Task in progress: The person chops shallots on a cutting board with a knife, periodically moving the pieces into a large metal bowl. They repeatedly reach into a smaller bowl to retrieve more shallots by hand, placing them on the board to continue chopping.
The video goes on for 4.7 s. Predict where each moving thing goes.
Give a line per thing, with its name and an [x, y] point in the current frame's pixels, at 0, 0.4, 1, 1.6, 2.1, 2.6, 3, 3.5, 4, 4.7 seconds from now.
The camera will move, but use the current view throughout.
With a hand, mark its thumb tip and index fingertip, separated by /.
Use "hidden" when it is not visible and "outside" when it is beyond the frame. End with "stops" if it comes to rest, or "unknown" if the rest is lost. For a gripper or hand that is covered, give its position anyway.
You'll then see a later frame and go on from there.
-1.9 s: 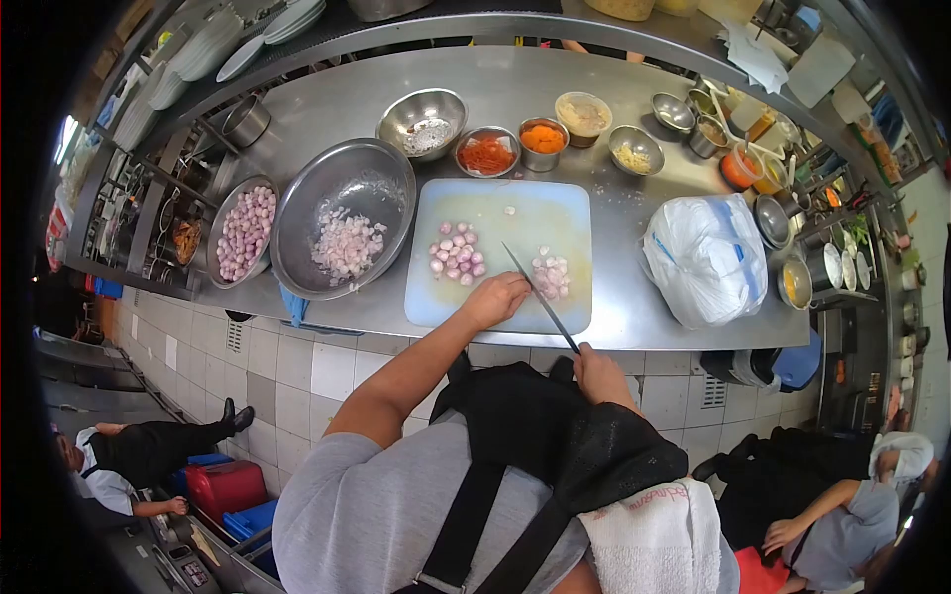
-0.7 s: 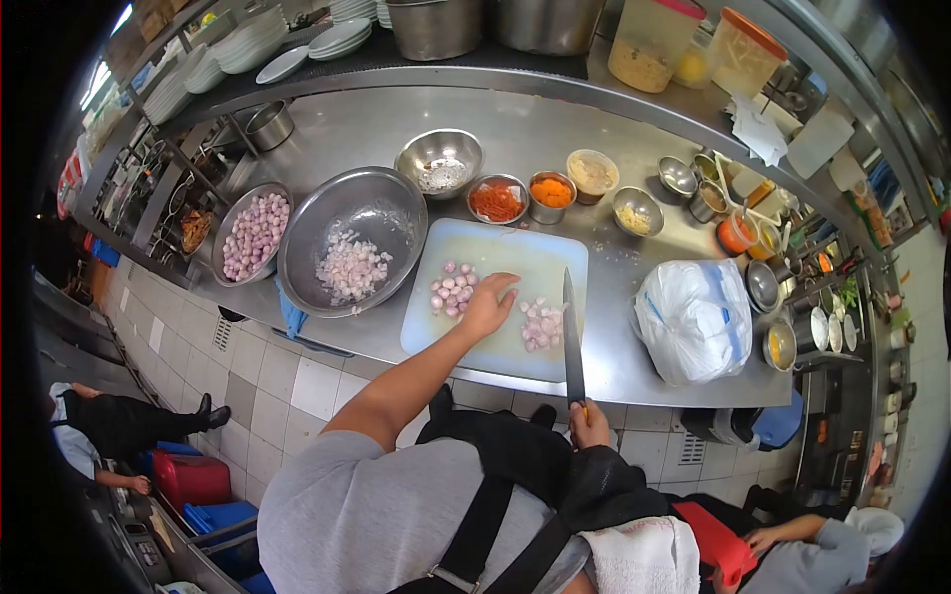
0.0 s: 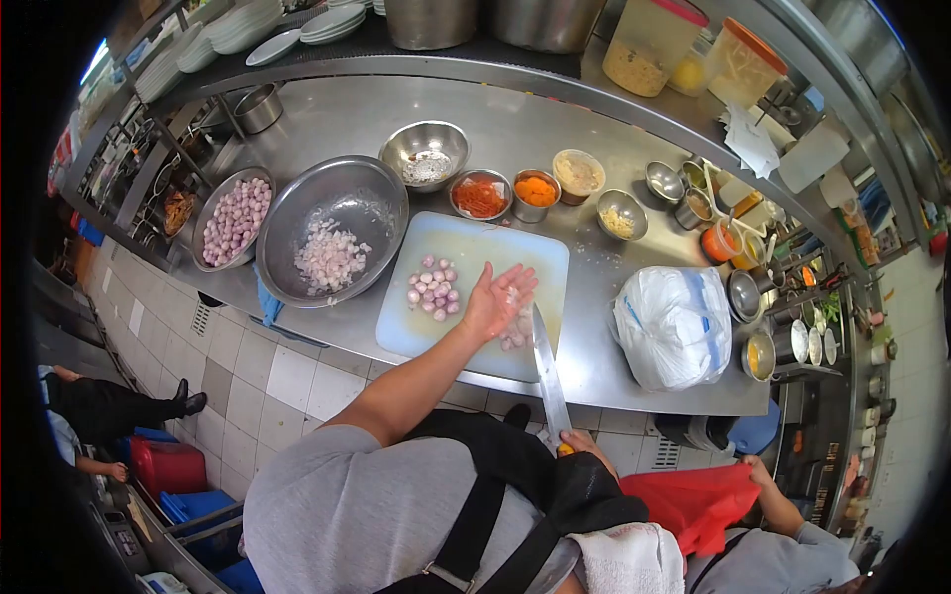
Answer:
yellow-handled kitchen knife: [551, 386] [545, 382] [487, 365] [349, 274] [515, 328] [522, 363] [529, 362] [531, 351] [525, 364] [522, 358]
bunch of chopped shallot pieces: [516, 325] [526, 321] [514, 323] [345, 202] [323, 259] hidden hidden hidden hidden hidden
small peeled shallot: hidden hidden hidden hidden hidden [406, 280] [410, 291] [504, 333] stops
left hand: [490, 261]/[525, 267] [535, 327]/[534, 298] [525, 314]/[535, 302] [329, 174]/[330, 156] [312, 208]/[311, 211] [413, 285]/[413, 270] [415, 296]/[410, 276] [502, 338]/[507, 320] [504, 336]/[507, 333] [503, 336]/[506, 333]
right hand: [562, 426]/[552, 435] [536, 415]/[535, 421] [476, 375]/[475, 385] [352, 287]/[361, 296] [507, 358]/[509, 370] [516, 414]/[520, 421] [534, 414]/[537, 418] [536, 400]/[544, 395] [537, 422]/[544, 413] [534, 416]/[540, 413]

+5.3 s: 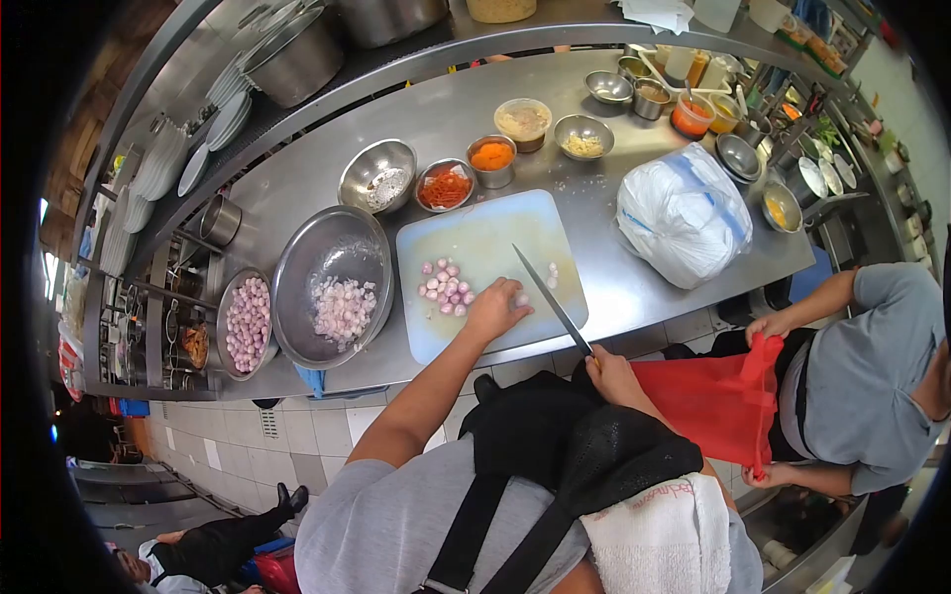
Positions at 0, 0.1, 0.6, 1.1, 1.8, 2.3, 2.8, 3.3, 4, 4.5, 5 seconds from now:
yellow-handled kitchen knife: [557, 307] [556, 316] [543, 312] [542, 308] [549, 320] [545, 313] [540, 311] [552, 307] [540, 306] stops

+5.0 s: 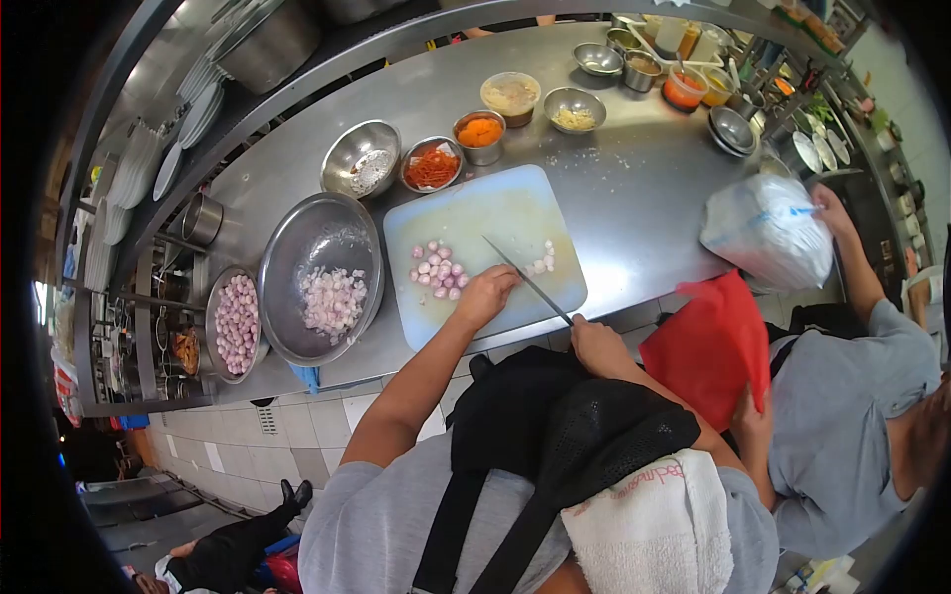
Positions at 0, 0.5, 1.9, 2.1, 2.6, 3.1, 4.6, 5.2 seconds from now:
yellow-handled kitchen knife: [536, 288] [535, 289] [534, 289] [535, 289] [540, 294] [540, 294] [528, 308] [537, 298]
small peeled shallot: hidden hidden hidden hidden hidden hidden [444, 272] [505, 289]
left hand: [512, 282]/[517, 279] [510, 282]/[516, 278] [506, 282]/[512, 279] [506, 282]/[511, 279] [506, 281]/[510, 278] [506, 282]/[511, 277] [467, 281]/[462, 275] [503, 293]/[504, 285]

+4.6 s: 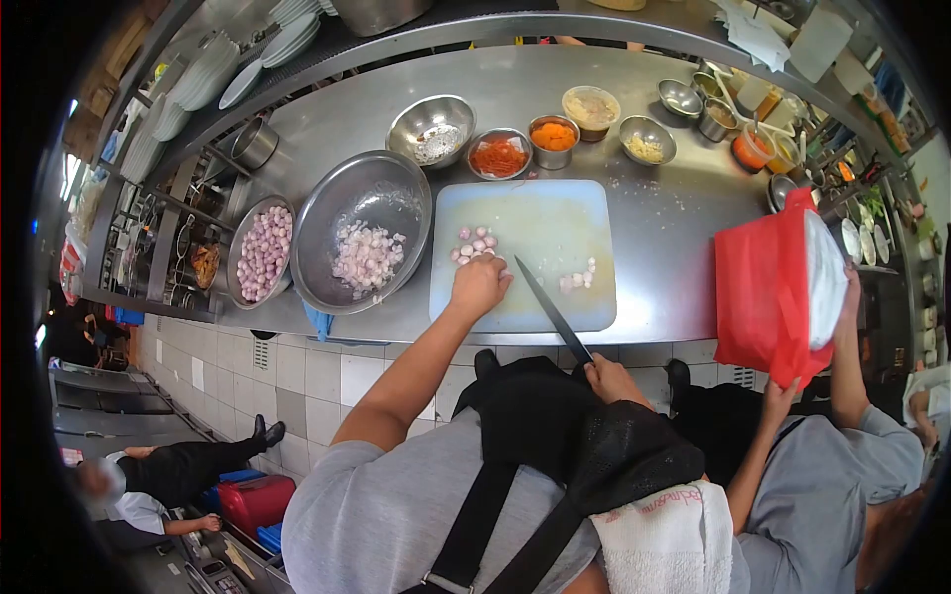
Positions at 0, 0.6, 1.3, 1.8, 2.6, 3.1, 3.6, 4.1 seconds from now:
yellow-handled kitchen knife: [557, 316] [569, 310] [561, 310] [567, 300] stops
small peeled shallot: [487, 260] [541, 292] [542, 288] [540, 293] [542, 285] stops
left hand: [507, 275]/[504, 267] [539, 295]/[541, 288] [536, 296]/[541, 294] [538, 297]/[540, 284] [539, 293]/[544, 291] [538, 297]/[545, 293] [539, 295]/[545, 292] [545, 289]/[548, 281]
right hand: [587, 359]/[593, 361] [592, 358]/[598, 357] [589, 359]/[594, 359] [589, 347]/[595, 347] [585, 351]/[593, 345] [586, 352]/[592, 351] [583, 356]/[588, 352] [587, 344]/[591, 341]

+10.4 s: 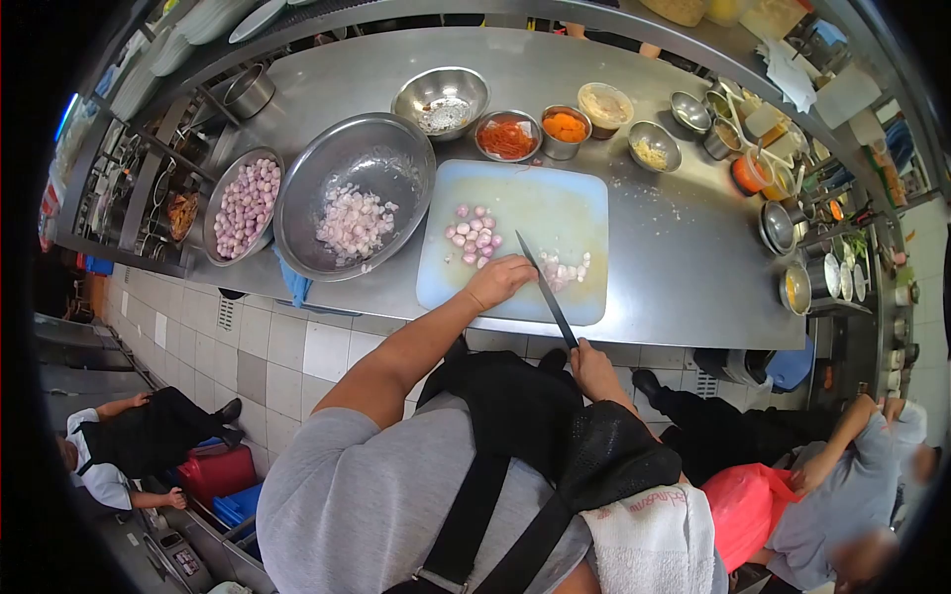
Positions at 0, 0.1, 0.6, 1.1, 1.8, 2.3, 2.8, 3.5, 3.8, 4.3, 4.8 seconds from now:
small peeled shallot: [535, 272] [536, 271] [556, 276] hidden hidden hidden hidden hidden hidden hidden hidden
small peeled shallot: hidden hidden [499, 229] [532, 277] stops
left hand: [528, 277]/[534, 275] [527, 274]/[533, 271] [504, 243]/[512, 229] [536, 281]/[533, 265] [528, 282]/[534, 279] [531, 285]/[536, 280] [533, 279]/[533, 268] [527, 275]/[532, 274] stops

